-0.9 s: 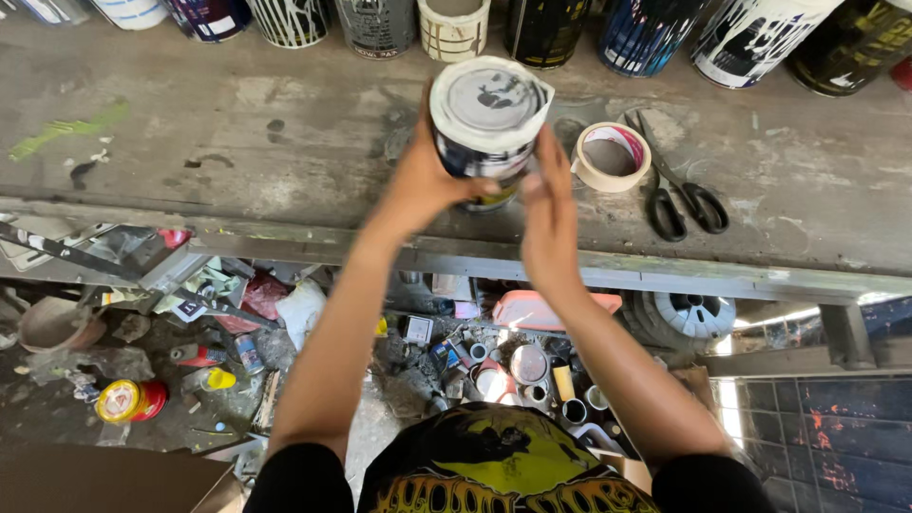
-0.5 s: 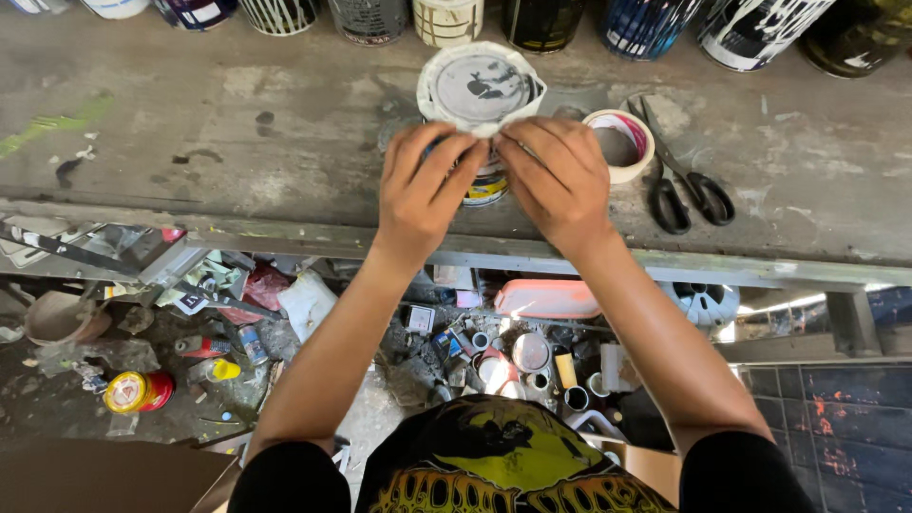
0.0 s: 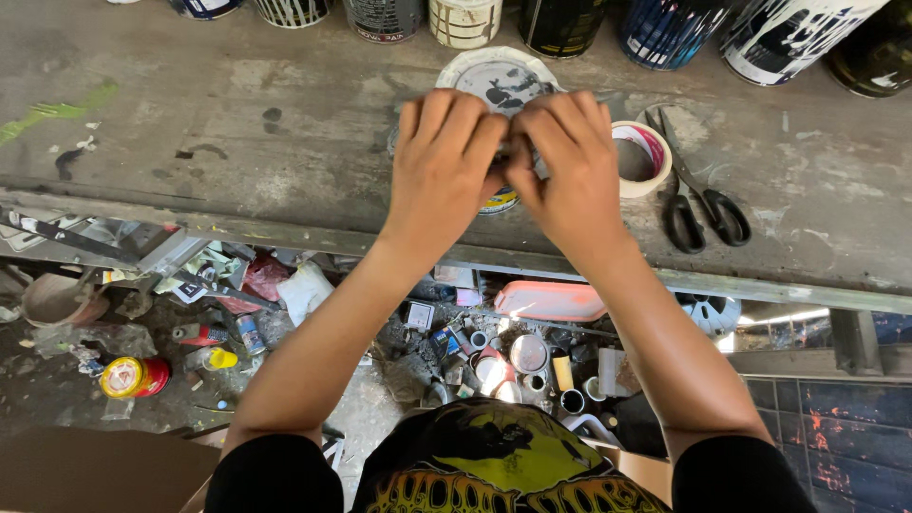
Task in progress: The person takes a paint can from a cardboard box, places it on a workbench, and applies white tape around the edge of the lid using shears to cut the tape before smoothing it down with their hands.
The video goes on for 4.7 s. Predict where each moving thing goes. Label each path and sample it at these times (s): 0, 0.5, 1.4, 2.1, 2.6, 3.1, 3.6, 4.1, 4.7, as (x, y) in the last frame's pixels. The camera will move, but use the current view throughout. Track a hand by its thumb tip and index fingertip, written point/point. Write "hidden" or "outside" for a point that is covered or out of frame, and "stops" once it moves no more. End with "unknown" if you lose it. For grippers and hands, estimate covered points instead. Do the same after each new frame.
black and white paint can with a taped gray lid: (497, 131) (496, 114) (489, 122) (487, 107) (478, 118) (484, 112) (455, 119) (292, 356) (397, 375)
left hand: (505, 160)/(501, 126) (528, 166)/(457, 101) (490, 158)/(497, 132) (509, 127)/(499, 101) (496, 113)/(446, 74) (444, 67)/(424, 23) (462, 197)/(391, 89) (354, 389)/(245, 301) (416, 387)/(376, 314)
right hand: (517, 148)/(520, 129) (589, 99)/(582, 71) (518, 148)/(521, 130) (522, 113)/(527, 104) (565, 64)/(560, 39) (548, 58)/(530, 47) (471, 182)/(488, 72) (370, 360)/(364, 256) (422, 380)/(448, 310)

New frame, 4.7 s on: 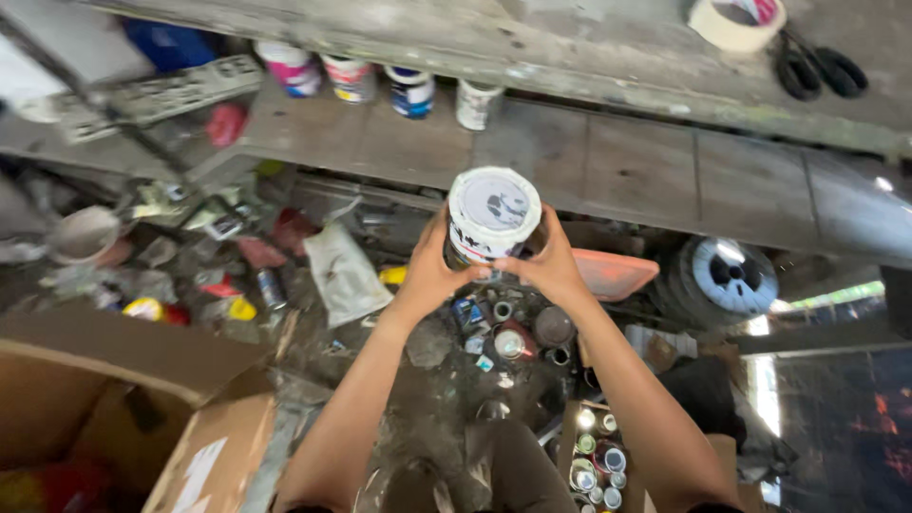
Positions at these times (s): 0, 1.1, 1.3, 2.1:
black and white paint can with a taped gray lid: (492, 222) (562, 86) (567, 79) (499, 120)
left hand: (489, 273)/(451, 196) (561, 113)/(540, 60) (565, 106)/(546, 51) (446, 323)/(416, 286)
right hand: (495, 264)/(520, 201) (568, 99)/(592, 63) (570, 95)/(598, 55) (445, 299)/(451, 259)

